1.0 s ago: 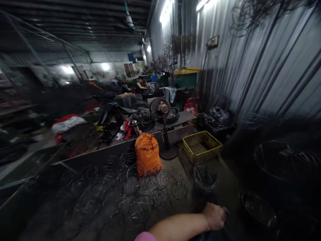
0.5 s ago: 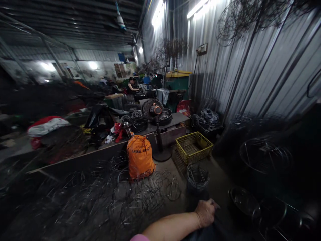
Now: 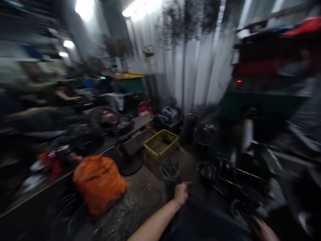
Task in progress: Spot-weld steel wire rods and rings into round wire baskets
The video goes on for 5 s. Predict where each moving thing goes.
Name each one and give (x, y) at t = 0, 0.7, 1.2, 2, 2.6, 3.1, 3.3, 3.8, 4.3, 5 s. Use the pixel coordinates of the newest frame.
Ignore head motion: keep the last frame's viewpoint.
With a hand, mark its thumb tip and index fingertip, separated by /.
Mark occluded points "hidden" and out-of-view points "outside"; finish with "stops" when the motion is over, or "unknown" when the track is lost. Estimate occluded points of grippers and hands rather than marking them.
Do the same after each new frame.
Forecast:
round steel wire basket with arched handle: hidden (238, 184) (237, 181) (237, 178) (236, 176) (235, 177) (237, 182) (232, 217) (219, 217) (227, 216)
left hand: (189, 189)/(194, 183) (233, 177)/(229, 174) (233, 176)/(228, 175) (233, 172)/(229, 173) (232, 169)/(228, 170) (233, 169)/(229, 171) (226, 172)/(222, 172) (205, 185)/(210, 191) (196, 189)/(196, 191) (218, 217)/(219, 213)

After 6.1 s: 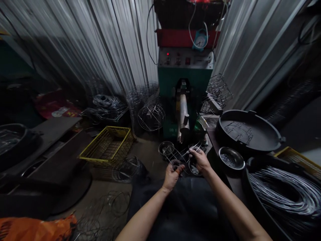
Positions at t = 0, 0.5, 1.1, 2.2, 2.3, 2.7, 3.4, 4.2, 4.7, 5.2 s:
round steel wire basket with arched handle: (182, 159) (181, 148) (181, 146) (181, 146) (181, 146) (179, 145) (179, 145) (177, 169) (177, 183) (177, 176)
left hand: (184, 165)/(180, 163) (184, 153)/(181, 153) (184, 150)/(181, 150) (181, 150)/(178, 149) (181, 149)/(178, 148) (179, 146)/(177, 146) (179, 144)/(176, 145) (157, 171)/(159, 170) (151, 178)/(154, 178) (157, 178)/(160, 176)
right hand: (190, 149)/(191, 150) (188, 139)/(190, 140) (187, 136)/(189, 138) (190, 138)/(189, 136) (189, 138)/(189, 136) (186, 136)/(186, 134) (185, 135)/(186, 134) (206, 162)/(208, 154) (208, 170)/(204, 167) (199, 170)/(197, 158)

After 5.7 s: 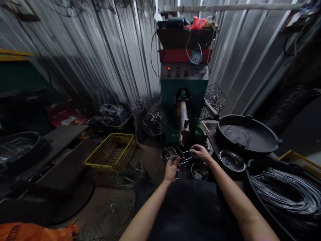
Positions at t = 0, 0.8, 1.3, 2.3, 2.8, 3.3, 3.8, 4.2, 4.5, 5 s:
round steel wire basket with arched handle: (182, 159) (183, 153) (181, 158) (179, 199) (182, 207) (183, 205) (185, 194) (186, 206) (187, 213) (183, 193)
left hand: (179, 157)/(178, 158) (181, 149)/(180, 150) (170, 156)/(170, 157) (167, 158)/(168, 154) (171, 214)/(172, 215) (175, 217)/(174, 225) (172, 187)/(172, 169) (178, 163)/(180, 156) (174, 169)/(178, 162) (173, 157)/(179, 151)
right hand: (190, 150)/(190, 151) (189, 142)/(190, 144) (198, 150)/(196, 144) (190, 172)/(184, 170) (183, 174)/(177, 178) (182, 175)/(177, 178) (189, 179)/(184, 172) (198, 159)/(193, 162) (189, 166)/(186, 165) (190, 157)/(184, 152)

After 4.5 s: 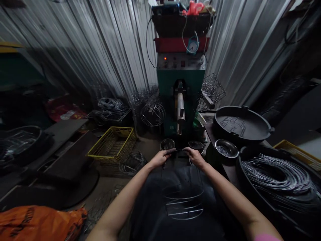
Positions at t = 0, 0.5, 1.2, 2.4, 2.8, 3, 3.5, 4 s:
round steel wire basket with arched handle: (183, 190) (180, 176) (182, 167) stops
left hand: (171, 155)/(175, 149) (171, 145)/(177, 139) (172, 140)/(177, 135) stops
right hand: (185, 152)/(182, 151) (187, 145)/(181, 141) (184, 136)/(181, 136) (184, 136)/(182, 137) (183, 135)/(182, 136) (186, 134)/(187, 138) (187, 136)/(190, 141) (187, 136)/(190, 141)

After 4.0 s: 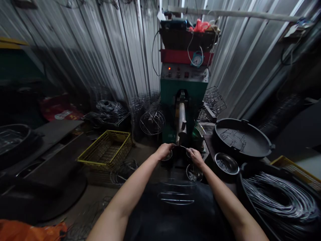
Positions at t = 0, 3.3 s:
round steel wire basket with arched handle: (178, 182) (179, 193)
left hand: (170, 151)/(176, 146) (171, 204)/(168, 197)
right hand: (186, 149)/(190, 154) (205, 173)/(205, 175)

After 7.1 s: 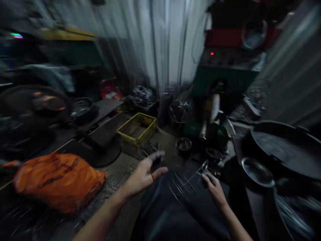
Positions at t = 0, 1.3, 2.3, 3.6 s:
round steel wire basket with arched handle: (187, 183) (194, 166) (195, 153) (197, 151)
right hand: (203, 176)/(201, 178) (212, 156)/(210, 161) (211, 145)/(209, 149) (205, 159)/(202, 158)

